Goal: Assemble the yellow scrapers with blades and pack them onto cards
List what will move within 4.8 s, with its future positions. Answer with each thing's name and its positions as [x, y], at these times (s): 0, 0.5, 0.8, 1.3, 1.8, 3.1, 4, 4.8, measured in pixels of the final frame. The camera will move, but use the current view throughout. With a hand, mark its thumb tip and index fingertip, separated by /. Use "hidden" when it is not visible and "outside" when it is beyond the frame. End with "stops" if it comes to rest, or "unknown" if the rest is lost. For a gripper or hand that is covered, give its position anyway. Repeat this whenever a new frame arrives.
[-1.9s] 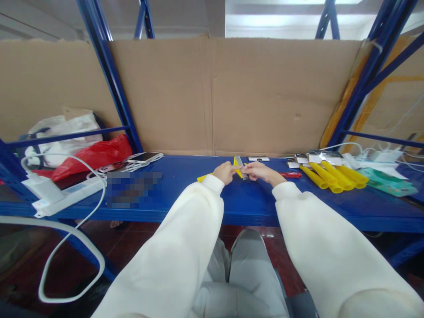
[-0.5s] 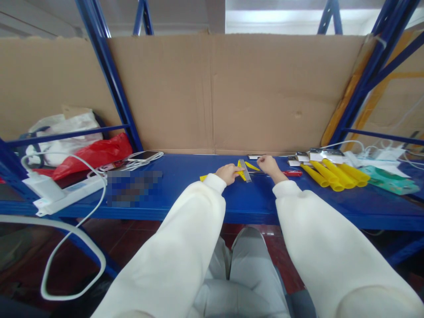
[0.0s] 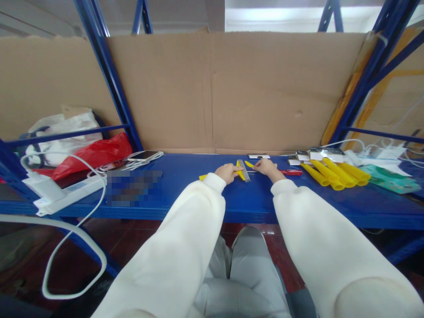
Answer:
yellow scraper clamp plate: [250, 164] [251, 163] [254, 158] [257, 158] [247, 160] [240, 167] [243, 170] [243, 169]
left hand: [236, 174]/[242, 168] [236, 174]/[242, 167] [234, 172]/[238, 165] [232, 171]/[236, 163] [233, 171]/[236, 162] [234, 173]/[238, 163] [236, 173]/[242, 166] [236, 174]/[242, 167]
right hand: [252, 168]/[254, 169] [256, 166]/[255, 166] [258, 157]/[257, 157] [257, 157]/[254, 156] [244, 159]/[248, 160] [237, 166]/[243, 167] [242, 167]/[243, 165] [270, 162]/[264, 158]

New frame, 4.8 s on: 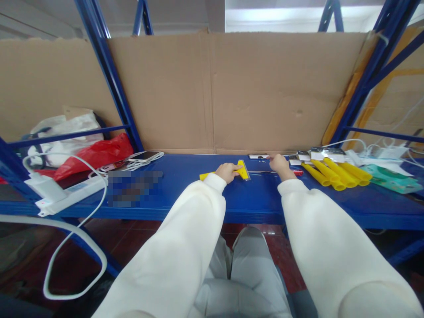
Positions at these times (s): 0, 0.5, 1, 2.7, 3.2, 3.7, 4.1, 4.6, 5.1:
right hand: [271, 162]/[265, 159] [265, 163]/[261, 160] [264, 163]/[257, 160] [261, 167]/[261, 168] [246, 164]/[245, 165] [243, 167]/[242, 167] [242, 167]/[242, 166] [244, 163]/[243, 160] [240, 171]/[242, 168]

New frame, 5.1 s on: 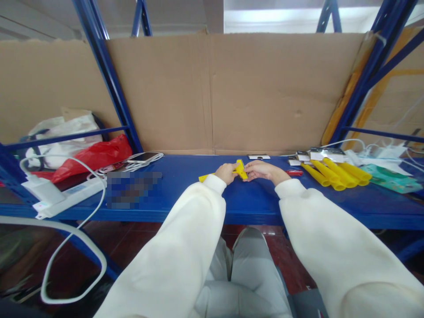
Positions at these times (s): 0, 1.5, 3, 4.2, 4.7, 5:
yellow scraper handle: [237, 170] [232, 168] [231, 160] [222, 175] stops
left hand: [236, 174]/[239, 164] [236, 170]/[238, 166] [237, 161]/[237, 161] stops
right hand: [240, 172]/[242, 169] [269, 165]/[264, 160] [265, 167]/[262, 167] [246, 158]/[249, 158] [238, 158]/[241, 159] [237, 158]/[239, 159]

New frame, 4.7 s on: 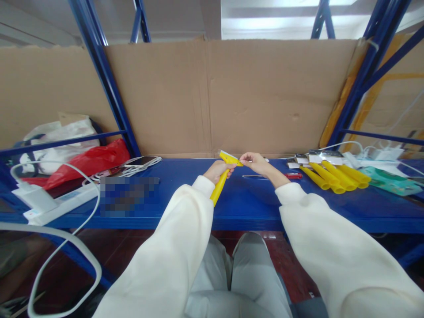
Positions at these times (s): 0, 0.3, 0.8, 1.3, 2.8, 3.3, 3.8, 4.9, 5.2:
yellow scraper handle: [223, 178] [223, 178] [223, 179] [223, 179] [211, 180] stops
red-handled screwdriver: [268, 176] [268, 176] [268, 176] [268, 176] [268, 176] [276, 176] [265, 170] [261, 169] [260, 169]
left hand: [237, 166]/[233, 166] [237, 165]/[234, 166] [238, 165]/[234, 168] [237, 166]/[233, 168] [224, 170]/[221, 169] [220, 171]/[217, 170] [220, 172]/[218, 172] [221, 174]/[221, 173] [221, 174]/[222, 173]
right hand: [237, 161]/[240, 162] [236, 162]/[238, 162] [236, 162]/[238, 164] [235, 163]/[238, 162] [268, 167]/[264, 166] [276, 179]/[275, 178] [263, 172]/[263, 171] [257, 171]/[258, 169] [257, 171]/[258, 168]

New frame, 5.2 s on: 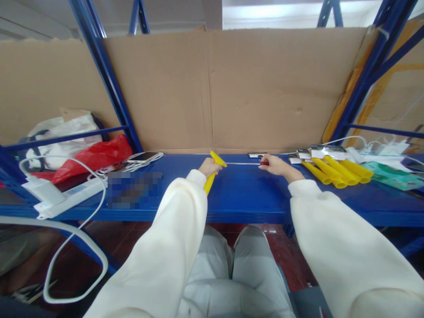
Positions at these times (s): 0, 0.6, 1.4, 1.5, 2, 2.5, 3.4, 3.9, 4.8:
left hand: [222, 169]/[223, 168] [221, 169]/[223, 169] [217, 171]/[218, 170] stops

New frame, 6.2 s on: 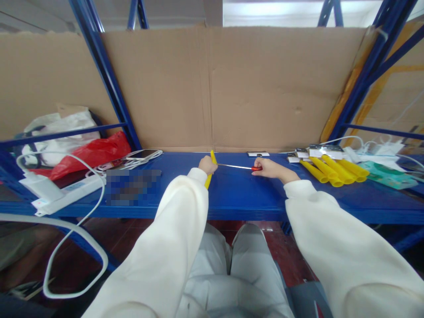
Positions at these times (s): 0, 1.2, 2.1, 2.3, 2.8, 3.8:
red-handled screwdriver: [252, 168] [253, 168] [252, 168] [252, 168] [252, 168] [264, 167]
left hand: [214, 168]/[214, 169] [214, 168]/[214, 169] [215, 168]/[214, 169] [215, 168]/[214, 169] [214, 168]/[213, 168] [221, 163]/[218, 154]
right hand: [251, 172]/[254, 169] [251, 171]/[256, 170] [251, 171]/[254, 171] [250, 171]/[254, 172] [251, 171]/[255, 172] [260, 168]/[263, 166]

